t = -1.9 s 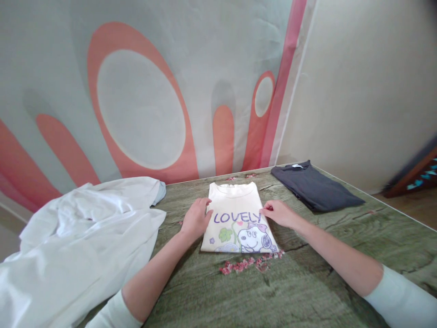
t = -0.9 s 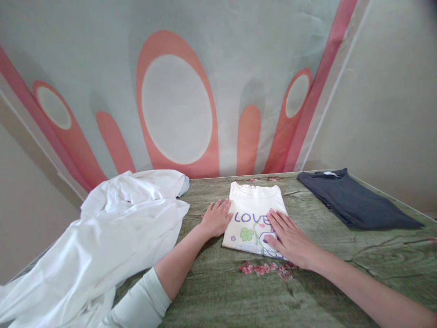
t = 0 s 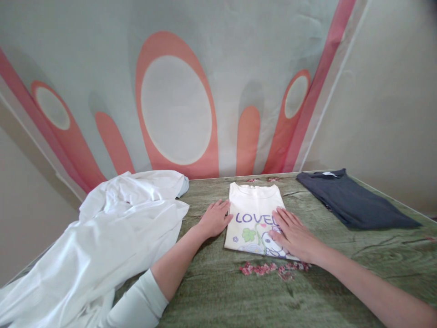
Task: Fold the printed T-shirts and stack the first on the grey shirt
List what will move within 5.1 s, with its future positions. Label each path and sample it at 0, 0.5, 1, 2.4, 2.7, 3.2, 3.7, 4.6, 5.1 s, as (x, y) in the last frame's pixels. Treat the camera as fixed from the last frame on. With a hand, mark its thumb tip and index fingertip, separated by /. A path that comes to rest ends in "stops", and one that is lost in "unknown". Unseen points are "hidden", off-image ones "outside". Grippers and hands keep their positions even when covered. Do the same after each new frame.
left hand: (232, 216)/(231, 204) (237, 218)/(238, 205) (237, 215)/(238, 202) (250, 232)/(240, 215) (250, 233)/(238, 216) (241, 243)/(235, 229) (232, 248)/(234, 244) (231, 246)/(233, 249) (228, 229)/(225, 221)
right hand: (272, 233)/(273, 213) (271, 231)/(269, 210) (286, 207)/(283, 195) (235, 207)/(229, 198) (230, 195)/(229, 187) (231, 193)/(230, 185) (234, 224)/(229, 210) (234, 222)/(228, 211) (232, 216)/(228, 205)

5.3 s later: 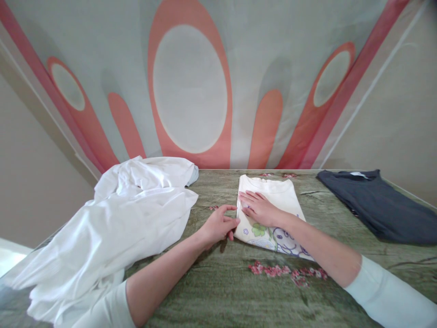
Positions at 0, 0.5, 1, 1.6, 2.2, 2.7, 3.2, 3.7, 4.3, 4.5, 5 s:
white LOVELY printed T-shirt: (271, 212) (272, 211) (271, 210) (271, 211) (270, 210) (271, 211) (271, 211) (272, 210) (268, 195) stops
left hand: (242, 220)/(239, 212) (239, 235)/(238, 222) (237, 235)/(242, 233) (239, 233)/(238, 232) (239, 232)/(240, 232) (241, 235)/(241, 227) (249, 244)/(247, 218) (256, 241)/(251, 217) (295, 234)/(290, 207) (298, 226)/(294, 209) (298, 225)/(296, 209)
right hand: (243, 209)/(238, 197) (244, 209)/(239, 197) (244, 210)/(238, 196) (244, 208)/(239, 199) (245, 209)/(239, 208) (245, 211)/(237, 209) (249, 211)/(240, 205) (299, 219)/(293, 202) (315, 207)/(308, 201) (311, 213)/(304, 213) (307, 218)/(311, 225)

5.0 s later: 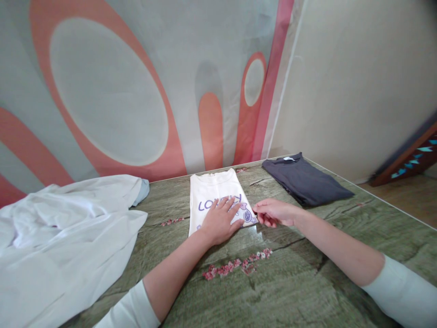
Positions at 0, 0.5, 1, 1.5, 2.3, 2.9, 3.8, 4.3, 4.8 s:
white LOVELY printed T-shirt: (218, 197) (219, 196) (219, 197) (219, 196) (219, 201) (218, 202) (216, 202) (216, 197) (216, 207)
right hand: (253, 211)/(256, 216) (255, 222)/(262, 224) (255, 220)/(263, 225) (255, 209)/(258, 214) (247, 220)/(239, 203) unknown

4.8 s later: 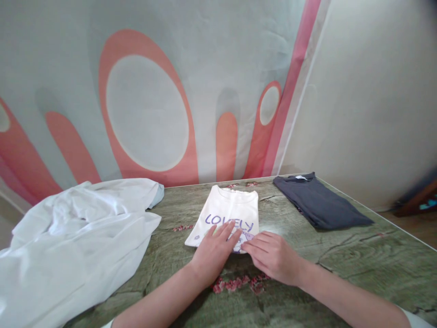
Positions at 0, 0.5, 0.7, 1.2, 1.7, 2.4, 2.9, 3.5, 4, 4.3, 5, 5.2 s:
white LOVELY printed T-shirt: (228, 217) (225, 236) (225, 236) (221, 239) (221, 240) (222, 239) (225, 241) (232, 230) (239, 233) stops
left hand: (227, 245)/(241, 233) (196, 276)/(226, 255) (221, 273)/(227, 243) unknown
right hand: (251, 256)/(241, 251) (242, 280)/(228, 252) (243, 286)/(228, 252) (259, 239)/(254, 215) (256, 232)/(255, 209) (259, 236)/(264, 216) (251, 243)/(259, 225) (253, 220)/(253, 208) (243, 225)/(234, 214) (230, 255)/(221, 236) (227, 263)/(217, 247) (238, 237)/(231, 226)

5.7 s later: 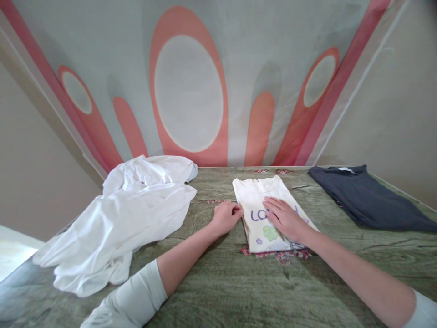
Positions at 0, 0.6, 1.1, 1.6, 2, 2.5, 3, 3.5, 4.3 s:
white LOVELY printed T-shirt: (268, 210) (269, 211) (269, 211) (269, 211) (269, 210) (268, 210) (269, 211) (270, 211) (264, 198)
left hand: (243, 211)/(242, 214) (249, 221)/(244, 222) (254, 231)/(250, 212) (258, 229)/(259, 210) (263, 239)/(252, 215) (254, 223)/(254, 206) (251, 222)/(247, 204) (276, 254)/(274, 224) (260, 233)/(263, 212)
right hand: (267, 214)/(261, 204) (268, 214)/(261, 205) (268, 213)/(262, 204) (267, 213)/(262, 204) (268, 214)/(261, 204) (268, 213)/(262, 203) (278, 206)/(276, 192) (286, 199)/(285, 188) (288, 198)/(281, 190)

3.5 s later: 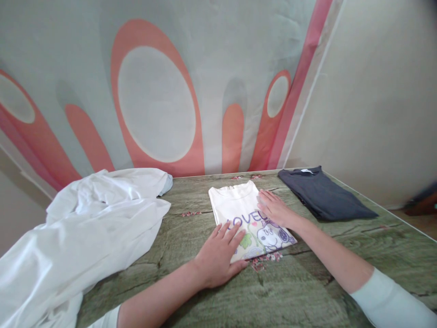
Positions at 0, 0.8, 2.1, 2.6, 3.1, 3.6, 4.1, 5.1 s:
white LOVELY printed T-shirt: (245, 219) (239, 206) (239, 206) (239, 206) (239, 206) (240, 205) (239, 207) (242, 214)
left hand: (250, 265)/(248, 233) (235, 245)/(238, 221) unknown
right hand: (260, 205)/(258, 193) (261, 203)/(255, 196) (270, 218)/(263, 195) (256, 210)/(255, 195) (262, 202)/(264, 191) (256, 207)/(254, 198) (252, 212)/(256, 194) (242, 237)/(232, 223)

